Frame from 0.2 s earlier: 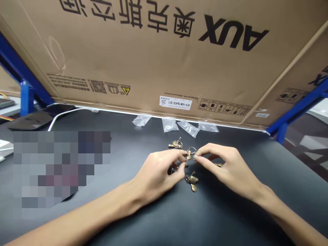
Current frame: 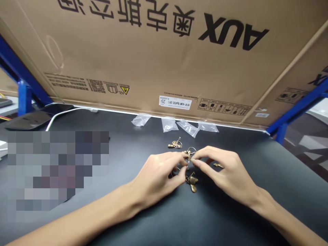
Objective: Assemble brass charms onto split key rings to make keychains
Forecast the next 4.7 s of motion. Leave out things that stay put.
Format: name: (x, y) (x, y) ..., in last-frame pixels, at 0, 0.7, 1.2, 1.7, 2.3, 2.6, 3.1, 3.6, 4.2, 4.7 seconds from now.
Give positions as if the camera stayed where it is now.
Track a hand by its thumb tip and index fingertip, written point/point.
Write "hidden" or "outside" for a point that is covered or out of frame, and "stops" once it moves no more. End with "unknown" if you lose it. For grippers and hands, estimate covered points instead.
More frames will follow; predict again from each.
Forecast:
key ring with brass charms: (188, 161) (186, 160) (183, 158) (189, 166) (188, 168) (184, 165) (187, 166) (172, 153) (167, 144) (167, 144)
small brass charm: (217, 165) (214, 162) (213, 161) (193, 162) hidden hidden hidden hidden hidden hidden
flat brass charm: (193, 179) (193, 179) (193, 179) (193, 179) (193, 179) (193, 179) (193, 179) (193, 179) (193, 179) (196, 169)
left hand: (182, 168)/(185, 173) (178, 163)/(182, 167) (177, 162)/(181, 166) (183, 169)/(186, 173) (184, 164)/(187, 164) (180, 160)/(187, 158) (181, 160)/(184, 161) (171, 146)/(173, 148) (176, 169)/(175, 172) (168, 167)/(166, 172)
right hand: (198, 163)/(193, 163) (203, 161)/(193, 158) (214, 161)/(213, 165) (197, 163)/(194, 166) (198, 169)/(193, 169) (197, 169)/(193, 169) (198, 168)/(194, 168) (198, 166)/(191, 165) (197, 174)/(194, 176) (198, 170)/(194, 171)

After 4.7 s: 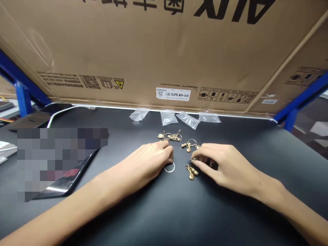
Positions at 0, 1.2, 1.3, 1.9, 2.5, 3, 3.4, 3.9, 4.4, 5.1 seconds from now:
split key ring with brass charms: (170, 167) (185, 159) (185, 159) (188, 163) (183, 150) (183, 157) (175, 145) (177, 148) (185, 157) (179, 149)
flat brass charm: (193, 161) (190, 158) (189, 158) (192, 161) (191, 153) hidden hidden hidden hidden hidden
brass gourd charm: (195, 172) (195, 172) (195, 172) (195, 172) (195, 172) (195, 172) (195, 172) (191, 162) (191, 154) hidden
left hand: (167, 160)/(165, 165) (185, 158)/(186, 163) (185, 159)/(186, 164) (189, 164)/(194, 171) (180, 159)/(182, 162) (180, 162)/(182, 166) (175, 147)/(174, 151) (176, 151)/(177, 153) (183, 160)/(185, 165) (177, 149)/(178, 152)
right hand: (197, 162)/(194, 163) (196, 161)/(189, 161) (196, 161)/(190, 161) (197, 164)/(193, 165) (196, 156)/(191, 156) (194, 164)/(186, 164) (196, 162)/(189, 157) (195, 161)/(195, 166) (194, 155)/(192, 158) (194, 163)/(191, 163)

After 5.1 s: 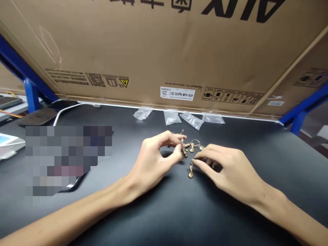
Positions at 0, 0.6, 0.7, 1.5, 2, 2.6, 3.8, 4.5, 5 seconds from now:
split key ring with brass charms: (183, 148) (191, 156) (191, 157) (189, 161) (189, 159) (188, 175) (177, 166) stops
oval brass charm: (191, 174) (194, 154) hidden hidden hidden hidden hidden hidden hidden
left hand: (182, 149)/(183, 152) (185, 160)/(188, 163) (185, 162)/(189, 164) (185, 154)/(190, 153) (185, 152)/(188, 154) (191, 164)/(196, 171) (165, 136)/(157, 148) (146, 125)/(136, 135) (154, 135)/(153, 140)
right hand: (198, 162)/(194, 163) (201, 154)/(198, 156) (201, 156)/(197, 158) (200, 160)/(196, 160) (204, 160)/(197, 158) (213, 146)/(209, 148) (211, 134)/(212, 142) (205, 135)/(214, 141) (205, 135)/(213, 142)

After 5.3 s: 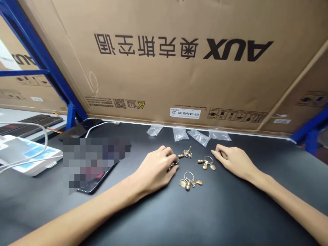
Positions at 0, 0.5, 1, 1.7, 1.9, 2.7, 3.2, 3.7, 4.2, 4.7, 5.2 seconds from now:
key ring with brass charms: (174, 163) (174, 154) (185, 159) (189, 169) (191, 173) (190, 172) (190, 173) (193, 176) (194, 173) (190, 177) (190, 176)
left hand: (177, 164)/(175, 165) (171, 152)/(172, 153) (183, 159)/(183, 162) (192, 172)/(191, 175) (192, 171)/(192, 180) (188, 169)/(189, 180) (189, 174)/(186, 178) (184, 177)/(189, 179) (183, 178)/(188, 176) (186, 170)/(188, 174) (180, 171)/(195, 175)
right hand: (214, 152)/(221, 158) (214, 152)/(223, 159) (188, 169)/(183, 159) (191, 175)/(189, 179) (193, 175)/(190, 182) (196, 175)/(189, 176) (197, 174)/(190, 173) (190, 179)/(195, 193) (196, 175)/(195, 196) (192, 182)/(194, 199) (192, 177)/(197, 199)

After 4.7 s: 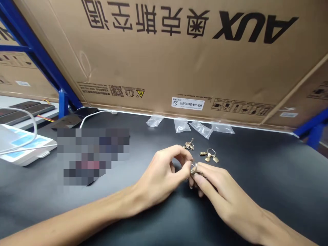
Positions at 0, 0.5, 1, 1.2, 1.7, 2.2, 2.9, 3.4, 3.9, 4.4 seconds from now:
split key ring with brass charms: (191, 176) (191, 176) (191, 176) (191, 176) (194, 175) (199, 165) (203, 159) (202, 162) (202, 160) (204, 165)
left hand: (190, 162)/(192, 166) (183, 162)/(200, 167) unknown
right hand: (196, 175)/(198, 191) (197, 169)/(201, 192) (212, 163)/(210, 170) (213, 167)/(206, 164) (205, 170)/(201, 167) (197, 178)/(192, 168) (203, 165)/(198, 165) (204, 165)/(199, 164) (202, 165)/(199, 166) (200, 168)/(195, 173)

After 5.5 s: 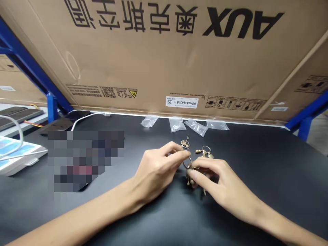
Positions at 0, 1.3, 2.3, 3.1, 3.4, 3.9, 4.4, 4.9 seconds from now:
split key ring with brass charms: (188, 164) (178, 169) (178, 171) (178, 171) (178, 171) (178, 171) hidden hidden
key ring with brass charms: (205, 152) (205, 152) (209, 144) (192, 160) (192, 157) (194, 159) (193, 158) (192, 163)
left hand: (181, 160)/(192, 158) (176, 163)/(183, 163) (176, 158)/(185, 155) (192, 158)/(193, 164) (189, 153)/(189, 165) (191, 155)/(194, 162) (191, 156)/(194, 162) (190, 162)/(193, 167)
right hand: (189, 172)/(194, 186) (210, 148)/(209, 147) (212, 140)/(209, 142) (190, 167)/(183, 155) (195, 163)/(189, 163) (195, 165)/(190, 168) (195, 165)/(193, 171) (193, 167)/(196, 181)

